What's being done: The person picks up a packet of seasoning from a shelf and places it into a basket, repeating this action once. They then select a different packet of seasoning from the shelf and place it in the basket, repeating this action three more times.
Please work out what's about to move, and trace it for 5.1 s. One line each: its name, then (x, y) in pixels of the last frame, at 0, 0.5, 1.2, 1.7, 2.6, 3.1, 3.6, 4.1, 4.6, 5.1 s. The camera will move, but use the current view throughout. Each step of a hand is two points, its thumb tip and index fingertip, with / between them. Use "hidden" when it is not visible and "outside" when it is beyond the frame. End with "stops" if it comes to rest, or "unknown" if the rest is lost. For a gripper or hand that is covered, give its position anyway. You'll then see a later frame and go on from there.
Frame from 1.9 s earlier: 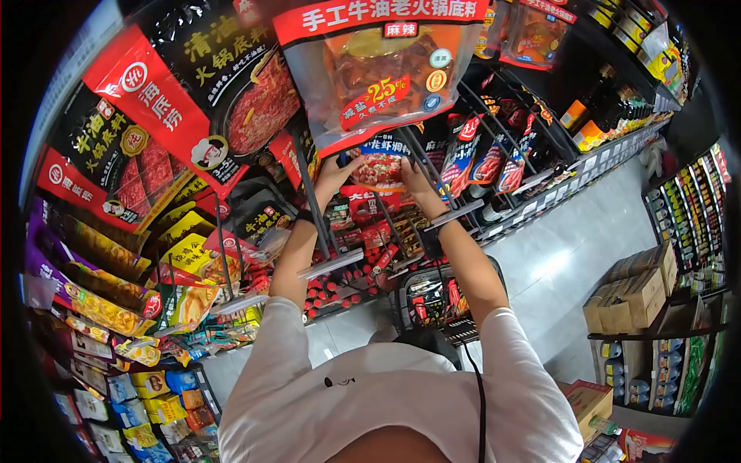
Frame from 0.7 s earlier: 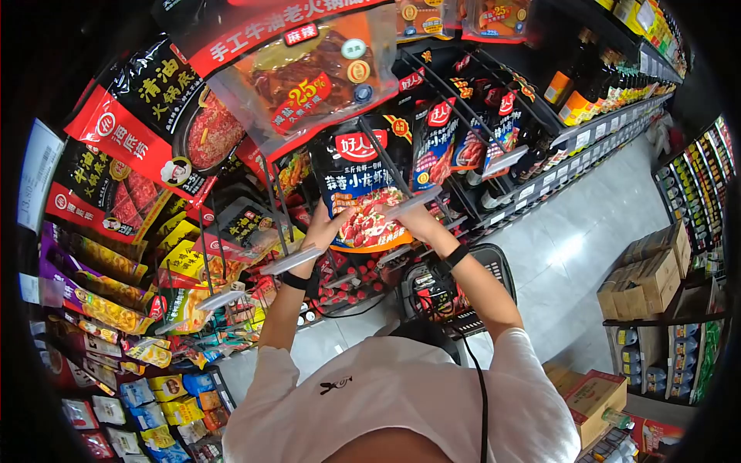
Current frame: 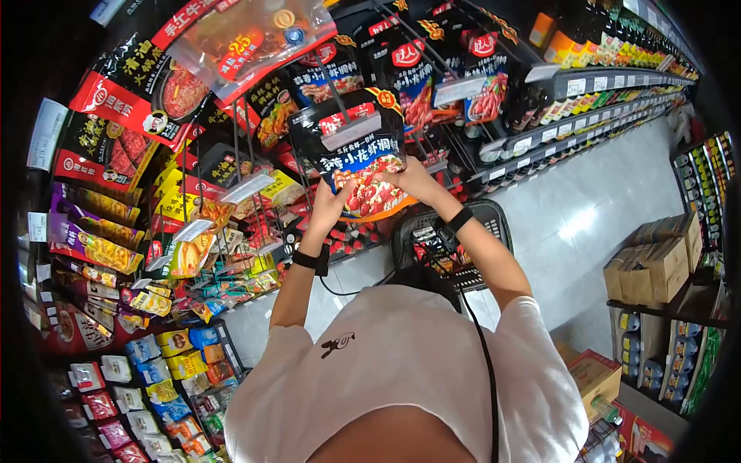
garlic crayfish seasoning packet: (358, 159) (368, 182) (435, 242) (435, 284) (433, 249) stops
left hand: (353, 181)/(349, 170) (376, 209)/(370, 195) (442, 243)/(443, 238) (439, 273)/(440, 269) (422, 257)/(418, 251) (400, 242)/(394, 239) (394, 236)/(394, 228) (325, 212)/(332, 204) (376, 145)/(368, 129) (386, 98)/(386, 103)
right hand: (377, 178)/(379, 168) (400, 204)/(400, 195) (461, 247)/(461, 242) (450, 277)/(452, 277) (446, 264)/(463, 251) (529, 260)/(532, 258) (572, 233)/(573, 228) (473, 192)/(472, 184) (434, 118)/(439, 101) (435, 106)/(444, 92)

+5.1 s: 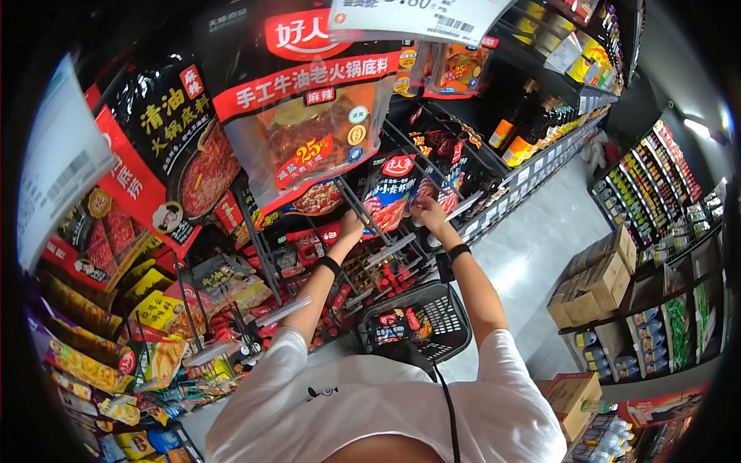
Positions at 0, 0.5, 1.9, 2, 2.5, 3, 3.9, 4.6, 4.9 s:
mala crayfish seasoning packet: (388, 194) (387, 204) (404, 222) (406, 223) (420, 241) (443, 268) (412, 355) (403, 330) (403, 330)
left hand: (372, 205)/(365, 208) (365, 209)/(357, 223) (397, 255)/(392, 240) (401, 258)/(397, 243) (432, 283)/(423, 270) (460, 311)/(450, 299) (412, 368)/(405, 366) (396, 362)/(378, 359) (396, 353)/(388, 350)
right hand: (411, 210)/(416, 195) (403, 228)/(397, 224) (422, 245)/(419, 239) (425, 246)/(422, 240) (452, 265)/(445, 259) (475, 292)/(468, 286) (422, 358)/(420, 359) (404, 354)/(408, 339) (412, 349)/(415, 338)

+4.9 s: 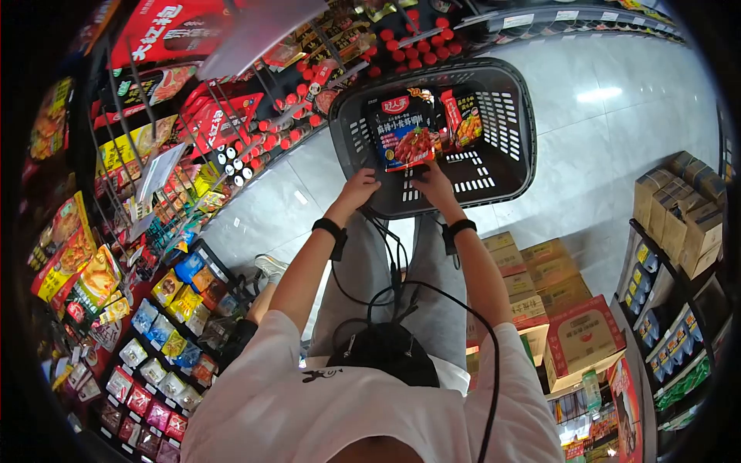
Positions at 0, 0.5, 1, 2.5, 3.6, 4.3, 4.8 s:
left hand: (380, 185)/(373, 173) (316, 270)/(320, 244) (276, 356)/(277, 334) (204, 363)/(200, 338) outside (340, 413)/(334, 398) (488, 408)/(484, 394)
right hand: (412, 183)/(426, 160) (536, 257)/(543, 245) (530, 297)/(534, 288) (594, 288)/(597, 277) (661, 237)/(663, 230) (714, 246)/(716, 238) unknown

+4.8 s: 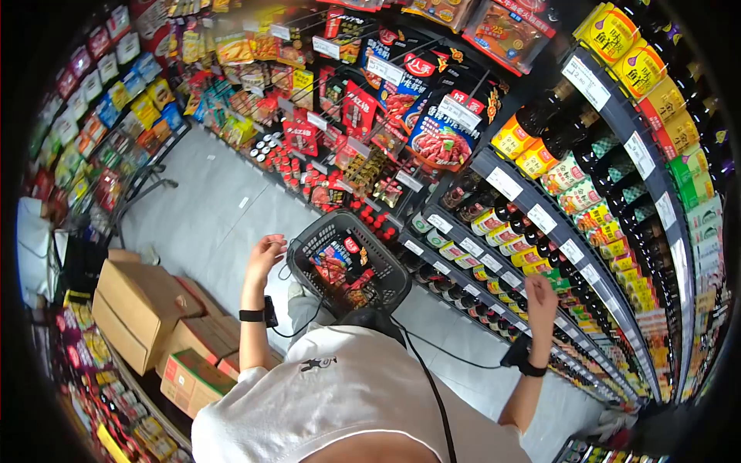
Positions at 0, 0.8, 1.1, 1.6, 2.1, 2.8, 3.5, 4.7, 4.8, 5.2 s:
spicy crayfish seasoning packet: (449, 130) (449, 130) (449, 130) (449, 130) (449, 130) (449, 130) (449, 130) (445, 126) (441, 123) (437, 121)
left hand: (278, 241)/(281, 239) (196, 246)/(200, 242) (210, 252)/(214, 250) (192, 229)/(200, 229) (73, 201)/(79, 183) (92, 194)/(106, 178) (390, 176)/(400, 172) (418, 124)/(416, 130) (416, 116)/(414, 122) (410, 111)/(408, 120)
right hand: (529, 284)/(530, 278) (386, 342)/(389, 335) (387, 403)/(391, 401) (385, 402)/(389, 400) (357, 353)/(361, 348) (644, 462)/(651, 452) (475, 253)/(470, 248) (439, 144)/(465, 153) (439, 139)/(466, 149) (436, 147)/(432, 147)

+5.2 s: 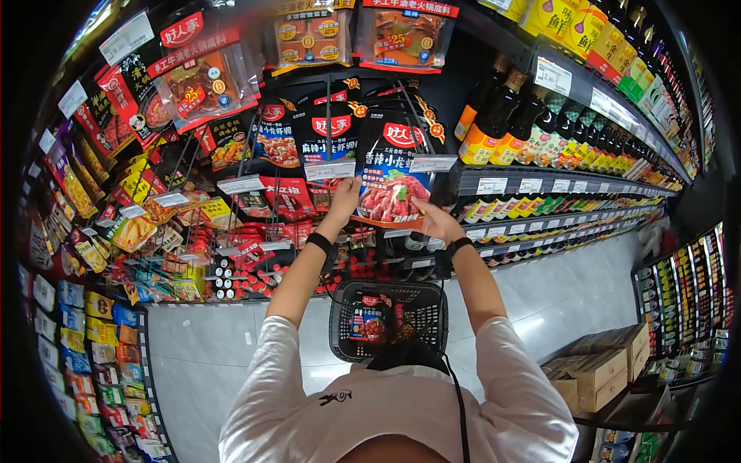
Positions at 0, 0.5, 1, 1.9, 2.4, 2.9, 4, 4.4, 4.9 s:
spicy crayfish seasoning packet: (395, 172) (400, 178) (417, 210) (412, 338) (399, 337) (377, 324) (366, 323) stops
left hand: (360, 178)/(363, 187) (386, 200)/(370, 181) (399, 236)/(385, 213) (409, 349)/(405, 344) (393, 354)/(388, 350) (362, 331)/(357, 327) (355, 333)/(352, 332) (317, 345)/(316, 341) (178, 402)/(178, 396)
right hand: (415, 199)/(407, 198) (410, 215)/(405, 205) (434, 252)/(429, 235) (429, 347)/(422, 343) (413, 341)/(410, 342) (386, 337)/(381, 324) (387, 336)/(390, 333) (459, 330)/(459, 326) (595, 318)/(596, 316)

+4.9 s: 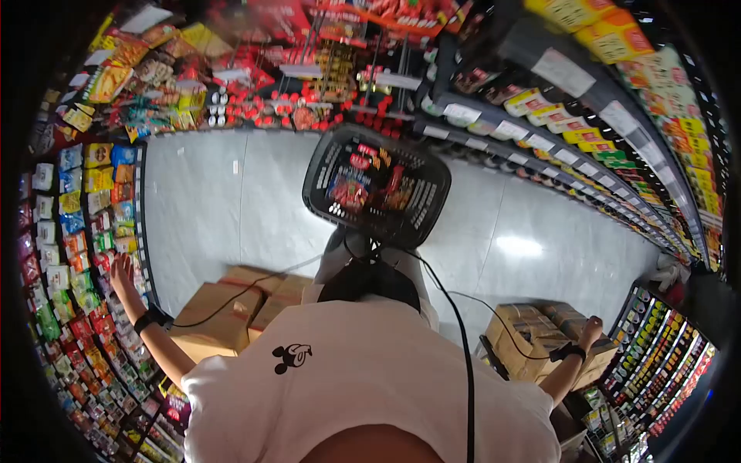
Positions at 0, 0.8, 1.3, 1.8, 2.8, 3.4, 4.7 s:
spicy crayfish seasoning packet: outside outside outside outside hidden hidden (378, 209)
left hand: (117, 260)/(120, 252) (268, 84)/(275, 76) outside outside (376, 9)/(372, 6) (366, 61)/(362, 56) (363, 225)/(364, 221)
right hand: (585, 319)/(587, 317) (461, 129)/(459, 123) (449, 24)/(458, 14) (432, 5)/(436, 1) (418, 18)/(422, 12) (414, 73)/(415, 59) (381, 228)/(389, 234)

